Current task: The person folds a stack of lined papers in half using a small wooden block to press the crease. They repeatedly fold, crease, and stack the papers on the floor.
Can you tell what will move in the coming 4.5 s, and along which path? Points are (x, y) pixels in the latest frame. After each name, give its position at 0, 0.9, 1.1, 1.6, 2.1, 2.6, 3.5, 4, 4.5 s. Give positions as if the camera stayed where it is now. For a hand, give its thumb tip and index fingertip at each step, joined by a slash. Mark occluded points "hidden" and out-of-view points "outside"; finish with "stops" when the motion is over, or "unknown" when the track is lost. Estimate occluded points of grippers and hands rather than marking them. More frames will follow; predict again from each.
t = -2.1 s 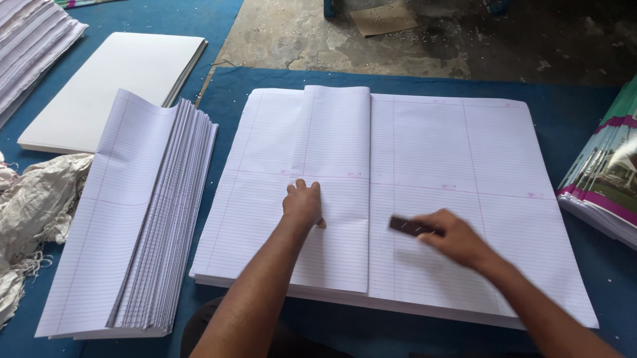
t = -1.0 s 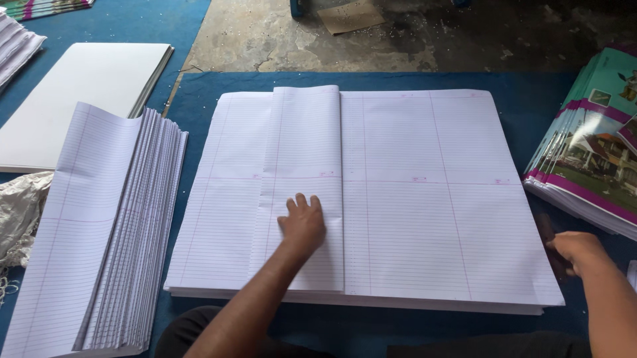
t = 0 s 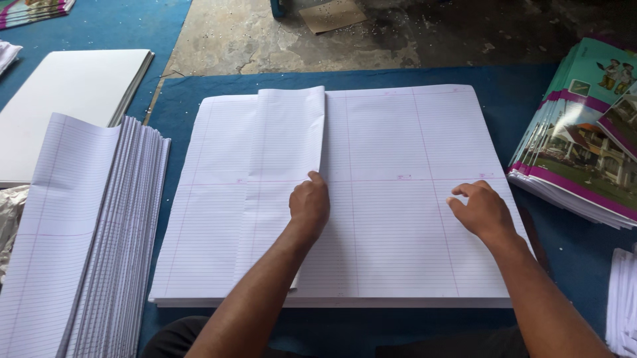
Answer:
folded bundle of lined paper: (285, 187) (362, 173) (353, 180) (349, 188) (323, 185) (219, 180) (52, 236) (60, 240) (71, 243)
left hand: (315, 191)/(308, 170) (337, 158)/(336, 145) (321, 175)/(318, 164) (326, 210)/(302, 187) (296, 188)/(285, 177) (190, 181)/(182, 166) (18, 250)/(12, 234) (26, 253)/(19, 238) (50, 259)/(38, 252)
right hand: (449, 201)/(456, 194) (397, 198)/(391, 207) (386, 212)/(390, 208) (373, 218)/(382, 207) (344, 208)/(351, 199) (241, 208)/(252, 198) (69, 296)/(102, 243) (70, 297)/(102, 252) (63, 302)/(108, 247)

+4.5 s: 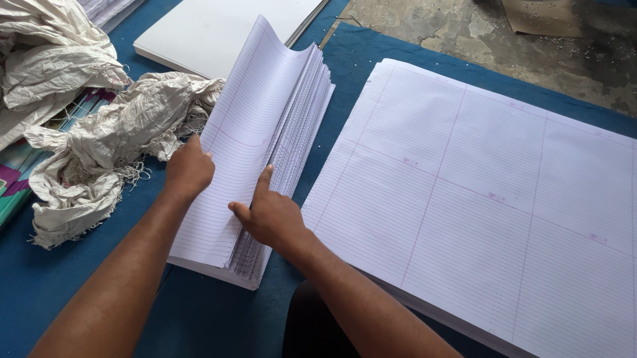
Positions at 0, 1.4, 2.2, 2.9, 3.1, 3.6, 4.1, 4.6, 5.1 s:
folded bundle of lined paper: (239, 149) (246, 130) stops
left hand: (210, 154)/(199, 143) (429, 204)/(426, 192) (521, 274)/(513, 239) (565, 288)/(567, 260) (559, 280)/(565, 264) (559, 281)/(567, 264) (561, 283)/(570, 263) (561, 283)/(572, 260) (560, 281)/(572, 257)
right hand: (232, 204)/(274, 169) (440, 231)/(444, 224) (542, 289)/(544, 265) outside outside outside outside outside outside

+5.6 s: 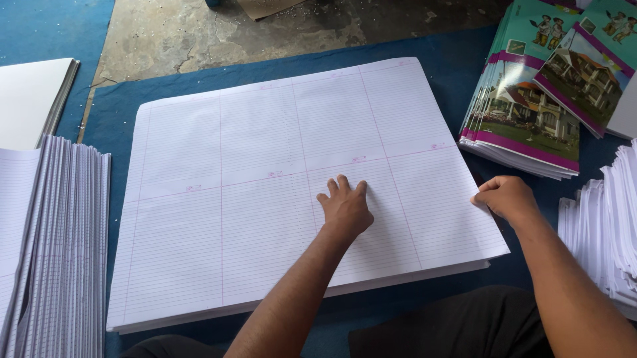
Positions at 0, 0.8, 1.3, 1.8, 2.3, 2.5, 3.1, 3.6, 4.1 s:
batch of large lined sheets: (305, 177) (305, 177) (306, 178) (307, 173) (310, 167) stops
left hand: (358, 213)/(362, 185) (357, 212)/(363, 183) (362, 214)/(366, 193) (450, 195)/(438, 190) (408, 151)/(421, 161) (398, 145)/(415, 154) (372, 131)/(391, 139) (370, 130)/(390, 137) (417, 133)/(394, 136)
right hand: (473, 202)/(479, 196) (474, 199)/(479, 197) (474, 198)/(478, 202) (495, 235)/(503, 253) (429, 243)/(443, 250) (440, 255)/(455, 257) (469, 261)/(494, 264) stops

